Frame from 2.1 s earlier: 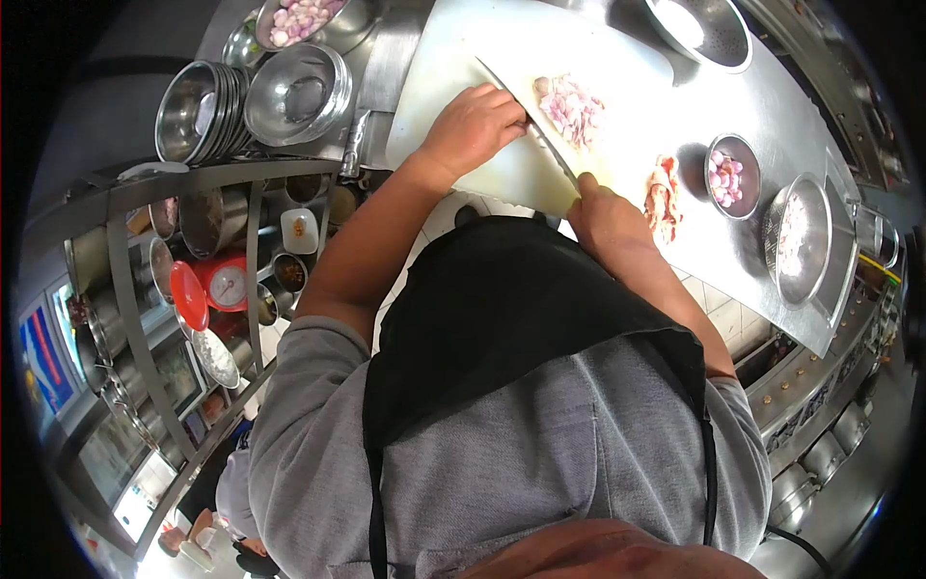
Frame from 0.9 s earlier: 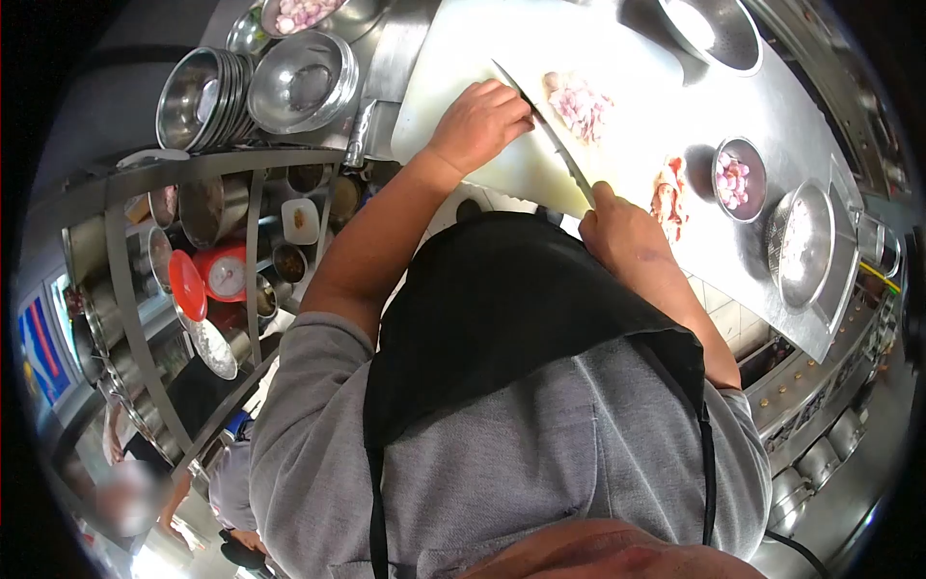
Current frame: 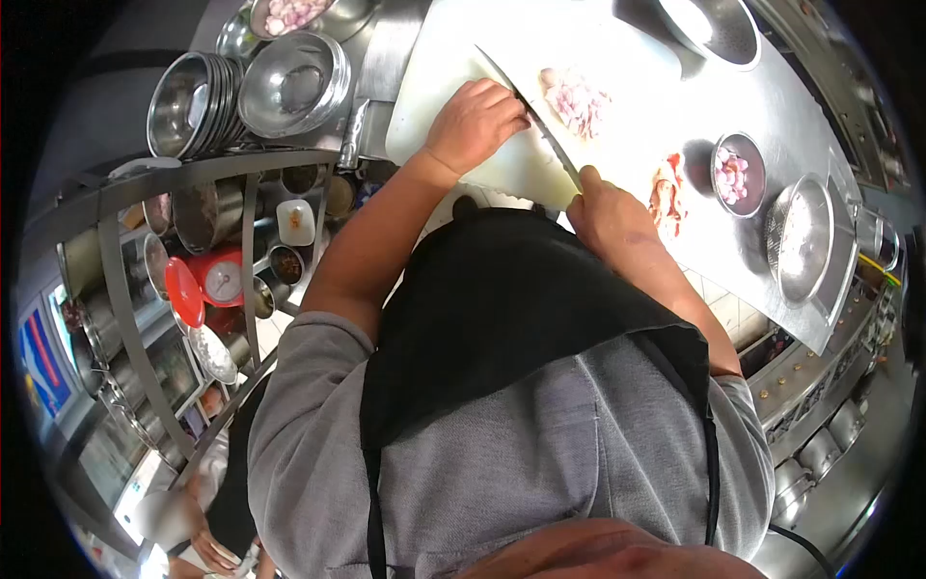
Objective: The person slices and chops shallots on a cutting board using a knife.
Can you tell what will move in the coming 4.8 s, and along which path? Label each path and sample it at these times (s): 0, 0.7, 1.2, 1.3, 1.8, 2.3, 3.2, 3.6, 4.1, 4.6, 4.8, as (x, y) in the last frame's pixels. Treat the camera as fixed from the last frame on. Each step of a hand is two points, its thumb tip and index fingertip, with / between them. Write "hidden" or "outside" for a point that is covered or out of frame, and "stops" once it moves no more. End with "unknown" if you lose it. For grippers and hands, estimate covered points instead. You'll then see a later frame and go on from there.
chef's knife with yellow handle: (547, 133) (557, 113) (544, 132) (540, 131) (547, 139) (543, 136) (539, 133) (535, 130) (535, 123) (538, 135) (526, 121)
left hand: (527, 122)/(520, 112) (523, 122)/(526, 104) (509, 115)/(516, 109) stops
right hand: (580, 195)/(587, 190) (582, 166)/(591, 165) (574, 190)/(587, 186) (573, 187)/(585, 182) (583, 202)/(594, 197) (580, 199)/(590, 193) (573, 195)/(584, 190) (569, 192)/(582, 186) (567, 183)/(579, 178) (567, 196)/(580, 191) (556, 179)/(570, 175)

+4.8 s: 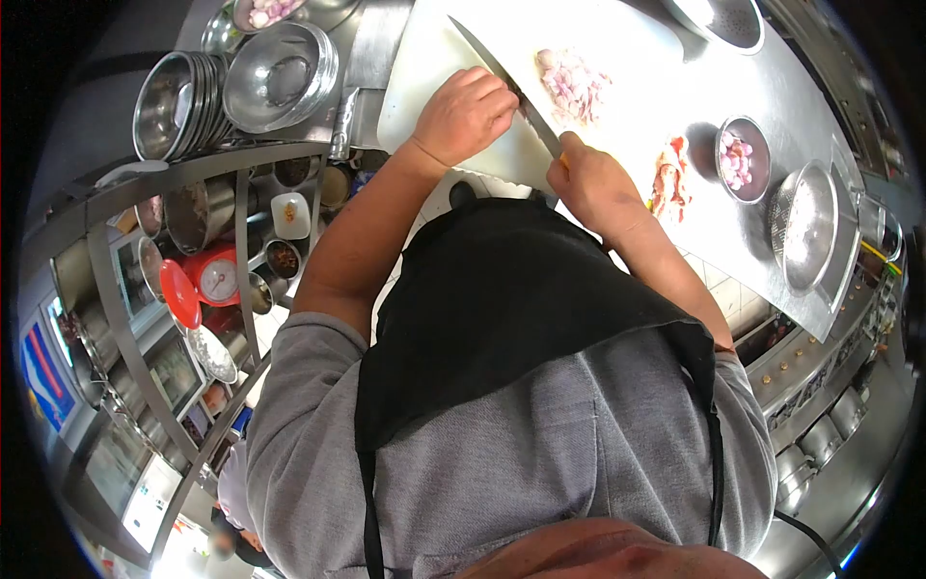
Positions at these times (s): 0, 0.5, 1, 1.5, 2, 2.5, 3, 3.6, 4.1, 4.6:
chef's knife with yellow handle: (524, 104) (536, 117) (520, 95) (610, 90) (524, 113) (557, 113) (549, 107) (548, 111) (545, 108) (537, 101)
peeled shallot piece: hidden hidden hidden (548, 62) (467, 86) (528, 94) stops
left hand: (509, 105)/(509, 103) (510, 106)/(509, 104) (508, 107)/(511, 103) (541, 63)/(556, 51) (459, 102)/(454, 86) (529, 103)/(529, 88) (530, 104)/(528, 91) stops
right hand: (556, 164)/(570, 160) (569, 179)/(583, 173) (553, 151)/(566, 149) (616, 141)/(625, 148) (567, 166)/(575, 162) (594, 178)/(605, 174) (584, 172)/(593, 168) (580, 175)/(588, 169) (580, 174)/(586, 168) (572, 167)/(579, 160)

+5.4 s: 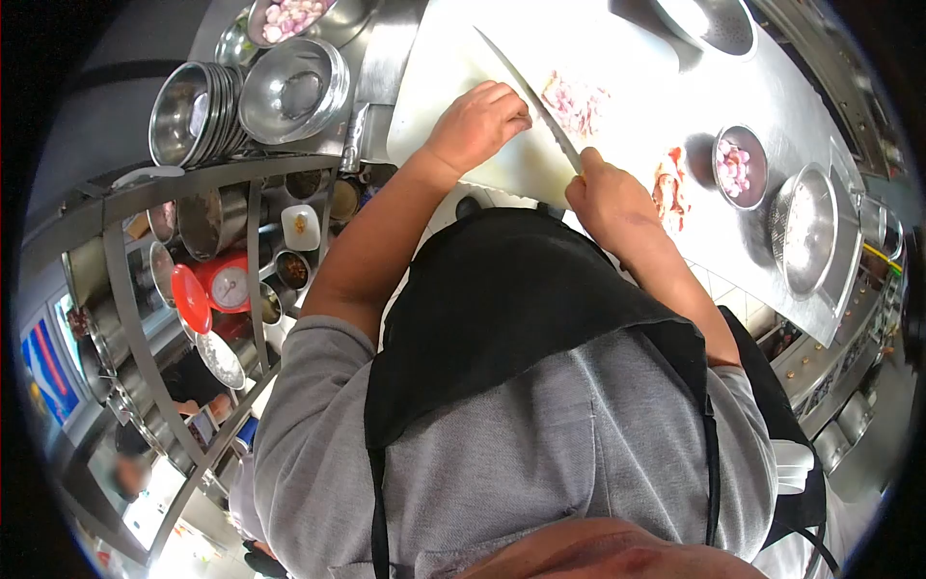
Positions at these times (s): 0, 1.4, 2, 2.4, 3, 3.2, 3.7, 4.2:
chef's knife with yellow handle: (546, 114) (542, 127) (543, 132) (543, 134) (534, 122) (540, 131) (534, 127) (543, 134)

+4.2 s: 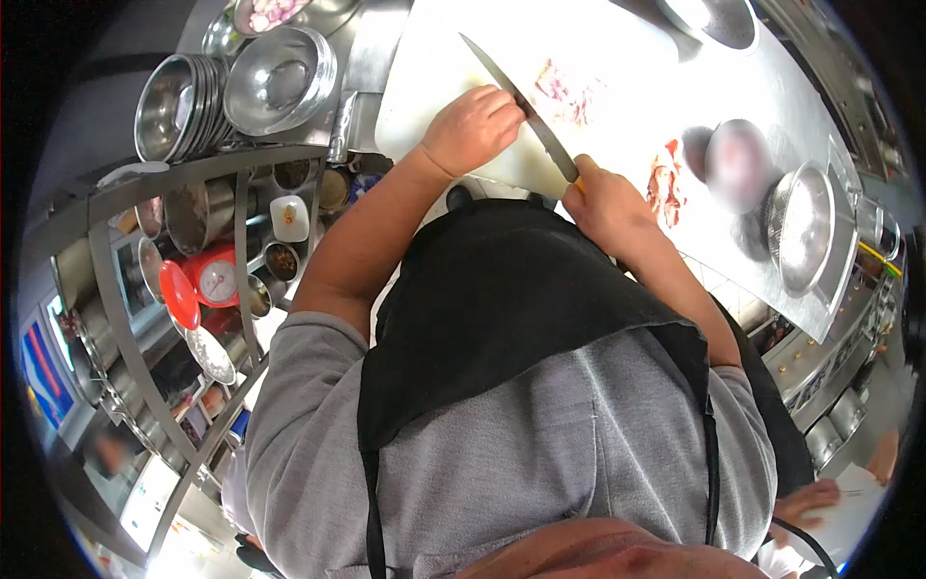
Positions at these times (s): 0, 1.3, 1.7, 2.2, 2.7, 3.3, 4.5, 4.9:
chef's knife with yellow handle: (537, 123) (575, 134) (585, 165) (537, 121) (618, 159) (562, 117) (554, 121) (544, 123)
peeled shallot: hidden hidden hidden hidden outside (499, 104) (504, 101) (506, 100)
left hand: (516, 120)/(516, 114) (578, 131)/(591, 68) (692, 101)/(698, 78) (734, 175)/(738, 157) outside (501, 106)/(502, 93) stops
right hand: (573, 186)/(584, 179) (606, 157)/(607, 139) (625, 193)/(630, 183) (652, 215)/(652, 192) (645, 204)/(647, 186) (597, 166)/(605, 158) (592, 179)/(601, 176) (587, 183)/(595, 174)

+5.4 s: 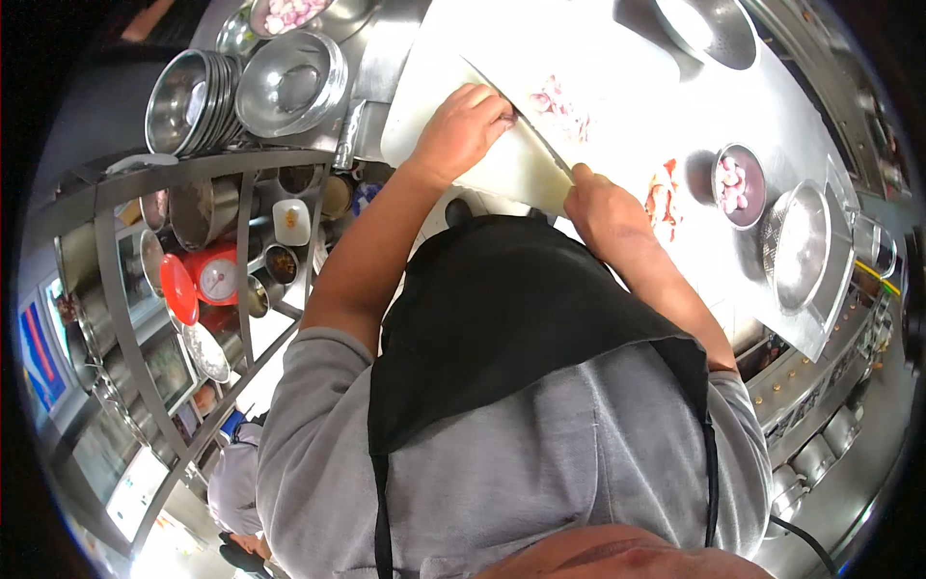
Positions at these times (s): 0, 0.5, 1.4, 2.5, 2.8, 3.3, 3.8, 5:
chef's knife with yellow handle: (537, 136) (535, 136) (530, 128) (547, 117) (539, 138) (534, 144) (533, 144) (514, 131)
left hand: (510, 122)/(505, 112) (508, 120)/(504, 112) (507, 121)/(503, 113) (503, 118)/(511, 95) (495, 142)/(506, 116) (499, 128)/(500, 122) stops
right hand: (579, 193)/(587, 191) (572, 191)/(580, 186) (572, 189)/(578, 185) (574, 171)/(583, 173) (573, 191)/(584, 191) (574, 204)/(585, 199) (571, 203)/(580, 198) (552, 188)/(563, 183)

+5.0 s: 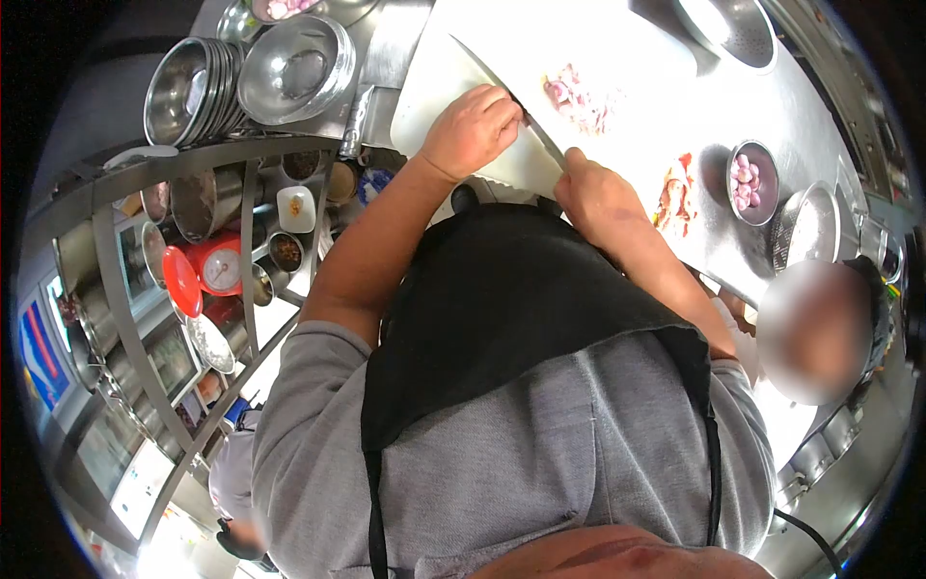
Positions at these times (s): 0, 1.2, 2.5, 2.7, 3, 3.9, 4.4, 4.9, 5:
chef's knife with yellow handle: (530, 120) (529, 99) (553, 118) (560, 129) (557, 125) (551, 122) (550, 123) (543, 111) (543, 109)
left hand: (515, 117)/(513, 114) (517, 119)/(517, 116) (527, 116)/(525, 102) stops
right hand: (568, 179)/(579, 175) (564, 156)/(575, 155) (589, 176)/(600, 176) (595, 190)/(605, 187) (595, 185)/(602, 181) (585, 185)/(593, 179) (584, 184)/(592, 180) (577, 175)/(586, 171) (578, 171)/(588, 168)

